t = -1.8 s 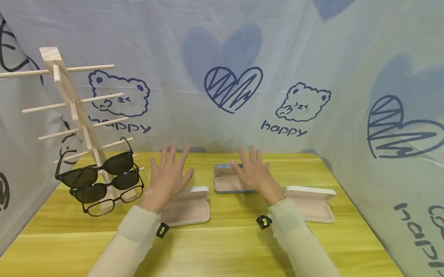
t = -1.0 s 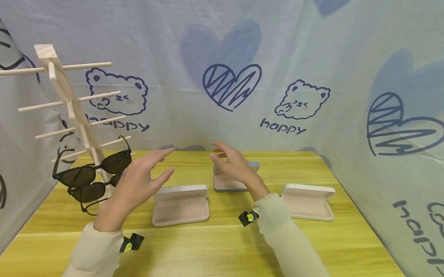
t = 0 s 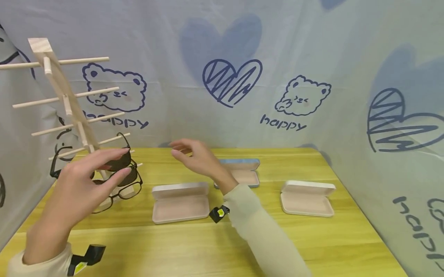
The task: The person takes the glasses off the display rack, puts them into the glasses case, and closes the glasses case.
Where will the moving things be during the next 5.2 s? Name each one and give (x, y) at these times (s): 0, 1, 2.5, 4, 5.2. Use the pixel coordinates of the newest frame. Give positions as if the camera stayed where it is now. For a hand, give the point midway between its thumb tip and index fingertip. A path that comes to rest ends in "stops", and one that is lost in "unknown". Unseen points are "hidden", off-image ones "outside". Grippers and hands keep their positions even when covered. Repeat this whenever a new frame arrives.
black sunglasses: (98, 165) (98, 165) (105, 163) (167, 168) (197, 176)
left hand: (133, 162) (83, 156) (69, 162) (140, 169) (174, 172)
right hand: (172, 149) (136, 149) (141, 143) (194, 150) (218, 159)

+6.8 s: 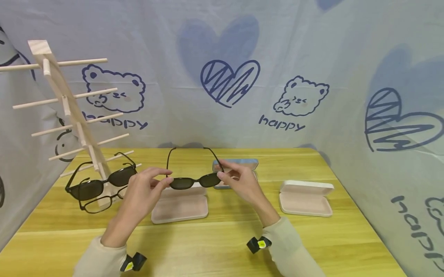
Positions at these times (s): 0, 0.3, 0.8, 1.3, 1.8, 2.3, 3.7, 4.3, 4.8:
black sunglasses: (196, 181) (197, 181) (198, 182) (199, 183) (199, 183) (197, 184) (197, 188) stops
left hand: (174, 174) (175, 174) (176, 174) (177, 175) (177, 175) (175, 173) (177, 180) (179, 182) (178, 185)
right hand: (217, 165) (218, 166) (219, 168) (217, 169) (217, 174) (215, 175) (214, 177) stops

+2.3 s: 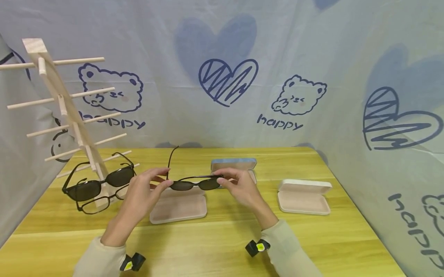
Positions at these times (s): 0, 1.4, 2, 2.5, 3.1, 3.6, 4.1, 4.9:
black sunglasses: (196, 184) (196, 188) (197, 189) (196, 190) (191, 193) (187, 197) (183, 201) (179, 204)
left hand: (173, 173) (175, 180) (177, 182) (176, 185) (172, 186) (168, 189) (162, 195) (158, 199)
right hand: (214, 175) (213, 176) (216, 176) (214, 179) (211, 181) (209, 185) (204, 189) (201, 194)

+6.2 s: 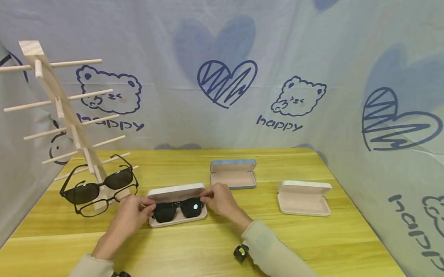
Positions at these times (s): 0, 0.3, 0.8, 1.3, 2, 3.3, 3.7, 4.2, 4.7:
left hand: (158, 203) (157, 203) (157, 202) (154, 203) (155, 203) (150, 193) (152, 185) (155, 187) (156, 191)
right hand: (200, 194) (200, 194) (201, 194) (203, 195) (201, 194) (205, 190) (200, 185) (200, 184) (199, 187)

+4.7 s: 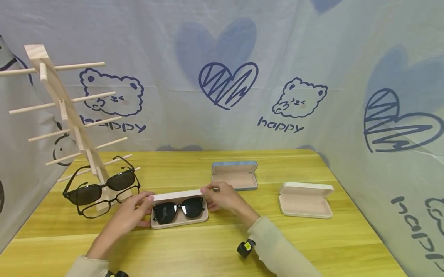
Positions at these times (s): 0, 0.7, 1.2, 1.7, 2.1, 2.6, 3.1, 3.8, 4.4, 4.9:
left hand: (158, 192) (159, 202) (158, 214) (158, 216) (158, 214) (144, 199) (83, 190) (78, 185) (78, 186) (74, 185)
right hand: (201, 189) (202, 195) (204, 204) (205, 204) (205, 203) (195, 184) (175, 172) (145, 166) (138, 167) (139, 162)

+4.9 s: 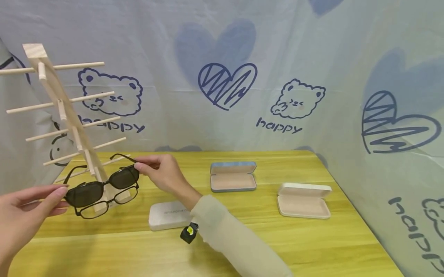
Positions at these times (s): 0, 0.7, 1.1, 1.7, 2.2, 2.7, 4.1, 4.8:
black sunglasses: (106, 184) (119, 184) (139, 188) (164, 190) (180, 191) (191, 190) (201, 193) (200, 193)
left hand: (72, 185) (88, 185) (109, 189) (139, 182) (156, 183) (168, 180) (179, 182) (178, 182)
right hand: (138, 162) (151, 161) (165, 166) (188, 171) (203, 173) (212, 174) (219, 179) (215, 184)

